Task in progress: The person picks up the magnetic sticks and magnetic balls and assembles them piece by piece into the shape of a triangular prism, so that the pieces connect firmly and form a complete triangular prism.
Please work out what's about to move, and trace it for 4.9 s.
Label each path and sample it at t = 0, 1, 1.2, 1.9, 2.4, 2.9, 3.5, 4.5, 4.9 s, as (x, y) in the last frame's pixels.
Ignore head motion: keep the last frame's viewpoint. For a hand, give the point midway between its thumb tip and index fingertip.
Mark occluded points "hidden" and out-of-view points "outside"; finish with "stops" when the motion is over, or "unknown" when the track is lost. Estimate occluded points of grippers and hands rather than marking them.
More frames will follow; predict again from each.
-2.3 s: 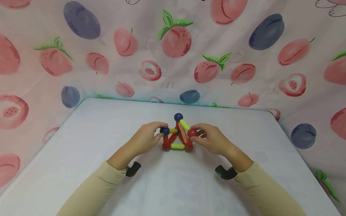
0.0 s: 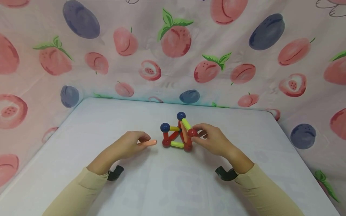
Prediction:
long peach magnetic stick: (148, 143) (176, 141) (176, 141) (181, 137) (182, 137) (178, 138) stops
left hand: (153, 144) (181, 142) (180, 142) (181, 139) (183, 138) (171, 124) (172, 129) (172, 132) unknown
right hand: (192, 134) (192, 134) (192, 134) (192, 134) (191, 134) (191, 134) (191, 133) (205, 135) (217, 140)

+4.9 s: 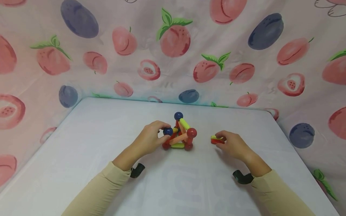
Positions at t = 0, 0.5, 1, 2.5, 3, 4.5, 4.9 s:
long peach magnetic stick: (178, 139) (178, 139) (178, 139) (176, 140) (175, 140) (171, 140) (171, 140)
short red magnetic stick: (218, 142) (217, 143) (212, 142) (180, 132) (180, 132) (174, 133) (174, 135)
right hand: (216, 140) (217, 144) (211, 142) (179, 132) (179, 133) (185, 139) (191, 121)

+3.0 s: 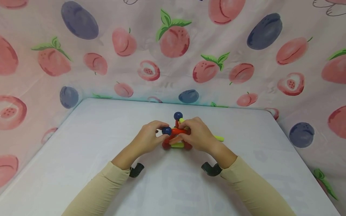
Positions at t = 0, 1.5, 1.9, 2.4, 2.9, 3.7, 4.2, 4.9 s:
short red magnetic stick: (180, 131) (173, 133) (174, 135) (172, 129) (171, 123) (175, 122) stops
left hand: (170, 131) (165, 126) (178, 136) (182, 140) (168, 132) (164, 122) (173, 131) (183, 140)
right hand: (179, 133) (184, 139) (190, 121) (190, 119) (192, 127) (184, 138) (191, 123) (188, 121)

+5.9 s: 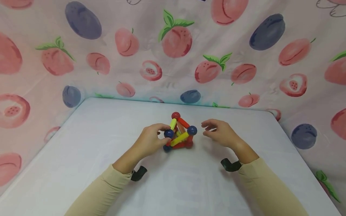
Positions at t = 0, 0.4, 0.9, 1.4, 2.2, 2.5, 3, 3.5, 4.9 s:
short yellow-green magnetic stick: (221, 139) (221, 139) (217, 140) (216, 139) (197, 127) (186, 131) (181, 135) (181, 133) (180, 132)
right hand: (203, 129) (216, 133) (217, 138) (216, 138) (196, 127) (185, 131) (180, 134) (180, 133) (189, 130)

